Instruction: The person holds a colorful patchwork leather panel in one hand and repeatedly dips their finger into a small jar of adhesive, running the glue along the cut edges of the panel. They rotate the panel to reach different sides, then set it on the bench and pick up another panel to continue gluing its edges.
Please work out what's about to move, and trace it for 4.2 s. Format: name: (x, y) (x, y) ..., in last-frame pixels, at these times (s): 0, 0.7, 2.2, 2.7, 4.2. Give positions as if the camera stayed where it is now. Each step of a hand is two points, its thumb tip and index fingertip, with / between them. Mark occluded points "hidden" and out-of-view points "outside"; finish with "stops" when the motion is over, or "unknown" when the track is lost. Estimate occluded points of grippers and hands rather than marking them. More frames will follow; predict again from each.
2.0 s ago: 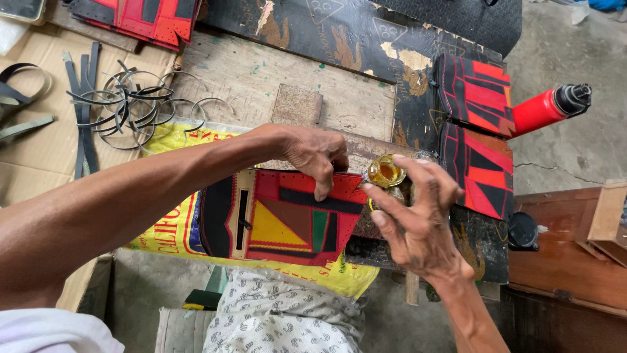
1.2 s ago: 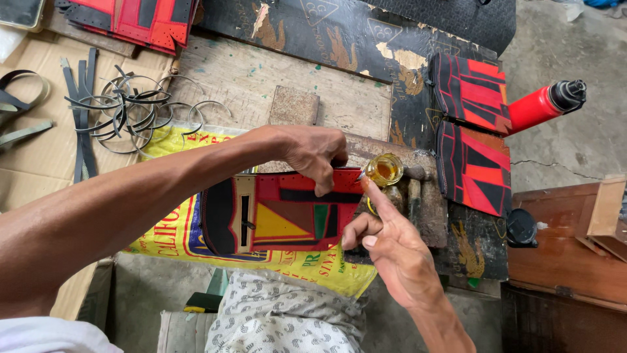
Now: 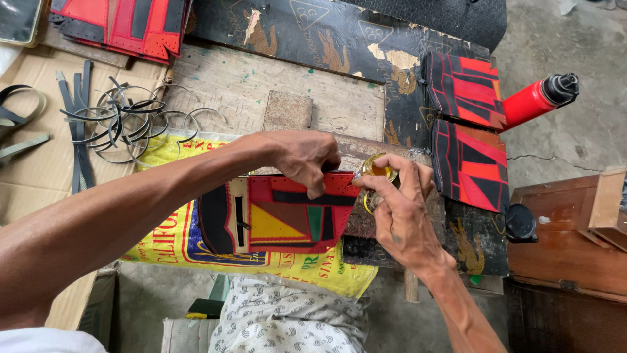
patchwork leather panel with yellow triangle and zipper: (277, 214) (278, 214) (281, 209) (283, 209) (259, 207)
left hand: (310, 193)/(312, 184) (311, 193)/(310, 184) outside/(281, 311) (267, 265)/(284, 227) (271, 252)/(264, 231)
right hand: (389, 204)/(360, 185) (387, 201)/(355, 188) (330, 198)/(370, 141) (341, 202)/(377, 144) (414, 187)/(388, 176)

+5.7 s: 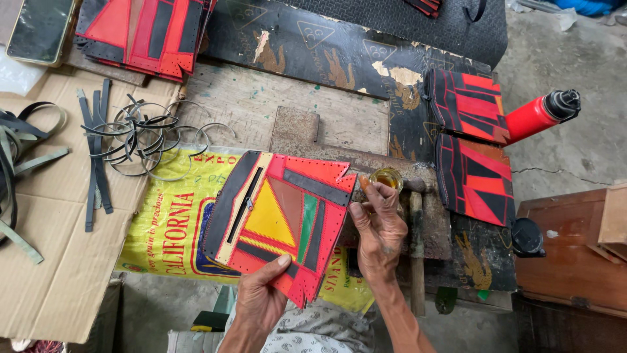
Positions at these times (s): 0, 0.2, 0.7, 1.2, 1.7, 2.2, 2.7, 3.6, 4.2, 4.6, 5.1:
patchwork leather panel with yellow triangle and zipper: (278, 218) (279, 216) (281, 216) (285, 214) (282, 215) (285, 218) (282, 210) (277, 207) (285, 200) (292, 197) (288, 190)
left hand: (283, 258)/(281, 234) (283, 257)/(281, 233) (282, 255)/(281, 230) (286, 252)/(289, 234) (285, 253)/(286, 232) (287, 259)/(286, 231) (284, 247)/(286, 225) (279, 245)/(281, 223) (292, 235)/(293, 214) (299, 232)/(300, 210) (294, 225)/(298, 205)
right hand: (353, 209)/(366, 183) (355, 209)/(363, 183) (350, 210)/(360, 180) (352, 215)/(353, 193) (371, 213)/(353, 197) (380, 199)/(364, 178) (364, 229)/(347, 224) (417, 200)/(395, 196) (353, 227)/(355, 195) (359, 226)/(362, 190) (349, 230)/(347, 192)

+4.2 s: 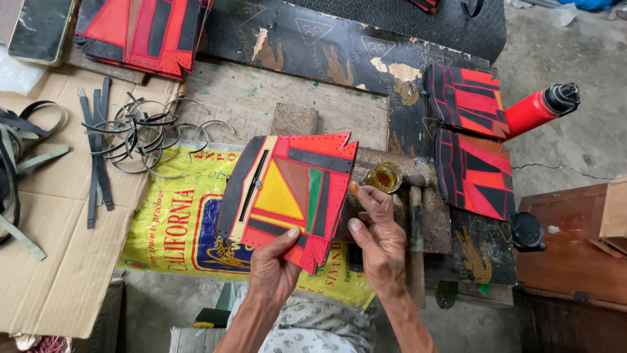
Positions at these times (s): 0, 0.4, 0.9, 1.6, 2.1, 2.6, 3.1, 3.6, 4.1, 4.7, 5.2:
patchwork leather panel with yellow triangle and zipper: (285, 196) (292, 193) (287, 187) (286, 186) (290, 189) (284, 186) (277, 181) (274, 178) stops
left hand: (292, 231)/(293, 210) (299, 228)/(300, 207) (294, 221)/(298, 201) (293, 219)/(299, 202) (296, 223)/(300, 204) (291, 217)/(296, 203) (286, 218)/(286, 198) (295, 221)/(291, 201) (301, 222)/(302, 206) (296, 216)/(299, 204) (298, 215)/(301, 205)
right hand: (353, 223)/(354, 190) (359, 221)/(361, 185) (349, 225)/(347, 187) (365, 228)/(341, 205) (380, 214)/(355, 185) (374, 234)/(349, 233) (413, 193)/(391, 189) (348, 215)/(379, 177) (345, 217)/(384, 172) (339, 230)/(335, 200) (353, 237)/(331, 211)

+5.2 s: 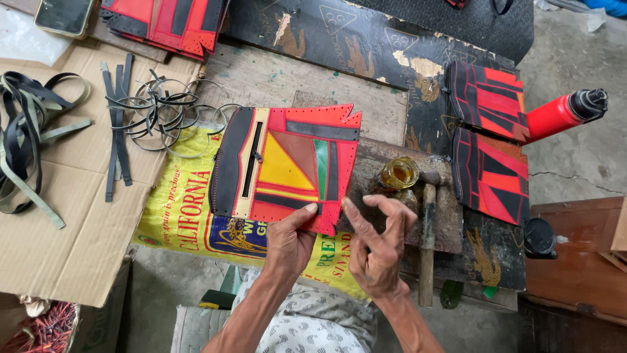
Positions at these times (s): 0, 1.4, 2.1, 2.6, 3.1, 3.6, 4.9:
patchwork leather panel with yellow triangle and zipper: (285, 168) (290, 173) (296, 188) (302, 203) (263, 199) (267, 199) (276, 199)
left hand: (309, 206)/(313, 196) (307, 213)/(311, 206) (306, 232)/(312, 224) (301, 254)/(302, 223) (283, 254)/(278, 234) (287, 252)/(284, 232) (294, 257)/(289, 238)
right hand: (364, 230)/(345, 203) (365, 239)/(348, 219) (377, 226)/(358, 210) (406, 204)/(403, 176) (420, 192)/(393, 177) (424, 196)/(401, 188) (400, 213)/(383, 186)

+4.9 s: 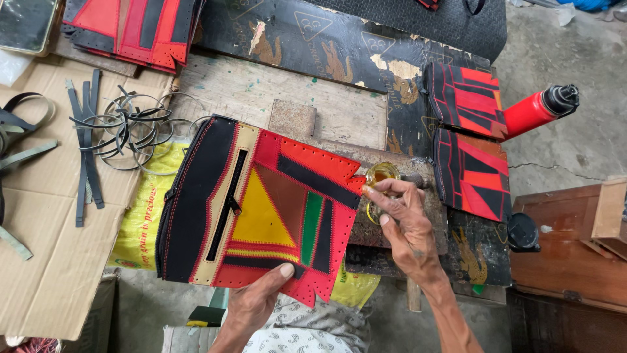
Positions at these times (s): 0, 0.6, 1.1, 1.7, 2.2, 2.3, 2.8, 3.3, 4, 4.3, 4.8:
patchwork leather panel with yellow triangle and zipper: (261, 209) (260, 206) (261, 204) (260, 202) (262, 198) (262, 197) (261, 196) (261, 193) (259, 185) (257, 183) (258, 178)
left hand: (282, 268)/(276, 248) (282, 265)/(276, 248) (283, 266)/(278, 248) (284, 265)/(281, 249) (285, 264)/(285, 248) (285, 263)/(285, 247) (286, 262)/(282, 242) (288, 257)/(284, 238) (293, 248)/(289, 232) (293, 244)/(289, 230) (292, 238)/(285, 223)
right hand: (385, 218)/(366, 191) (388, 218)/(364, 194) (389, 228)/(358, 212) (391, 226)/(359, 206) (393, 227)/(360, 204) (392, 228)/(360, 206) (391, 230)/(360, 208) (383, 229)/(352, 228) (380, 243)/(343, 243) (392, 228)/(360, 238) (414, 193)/(392, 190)

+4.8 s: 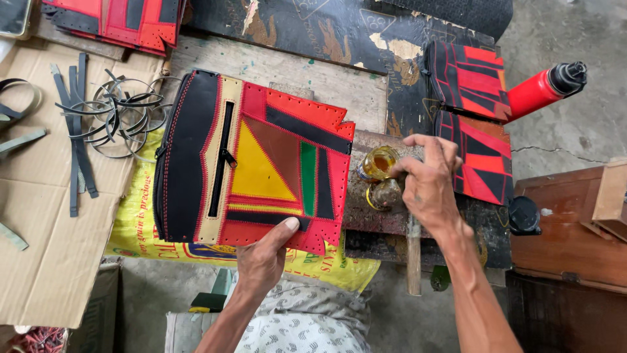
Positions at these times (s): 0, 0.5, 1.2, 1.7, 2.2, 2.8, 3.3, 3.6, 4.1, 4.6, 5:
patchwork leather panel with yellow triangle and zipper: (256, 165) (261, 157) (261, 157) (261, 155) (261, 155) (256, 156) (263, 163) (273, 171) (286, 181) (264, 156) (255, 154)
left hand: (292, 225)/(285, 210) (296, 219)/(291, 204) (297, 217)/(295, 205) (298, 216)/(295, 203) (298, 214)/(292, 198) (290, 209)/(283, 188) (286, 210)/(284, 193) (287, 218)/(282, 193) (291, 231)/(293, 208) (290, 203)/(292, 197) (287, 198)/(282, 183)
right hand: (415, 177)/(393, 174) (369, 228)/(355, 194) (368, 232)/(349, 221) (378, 226)/(351, 209) (377, 230)/(346, 217) (370, 244)/(334, 245) (362, 226)/(349, 199) (367, 223)/(354, 194) (378, 190)/(393, 145) (349, 246)/(345, 207) (356, 238)/(344, 209)

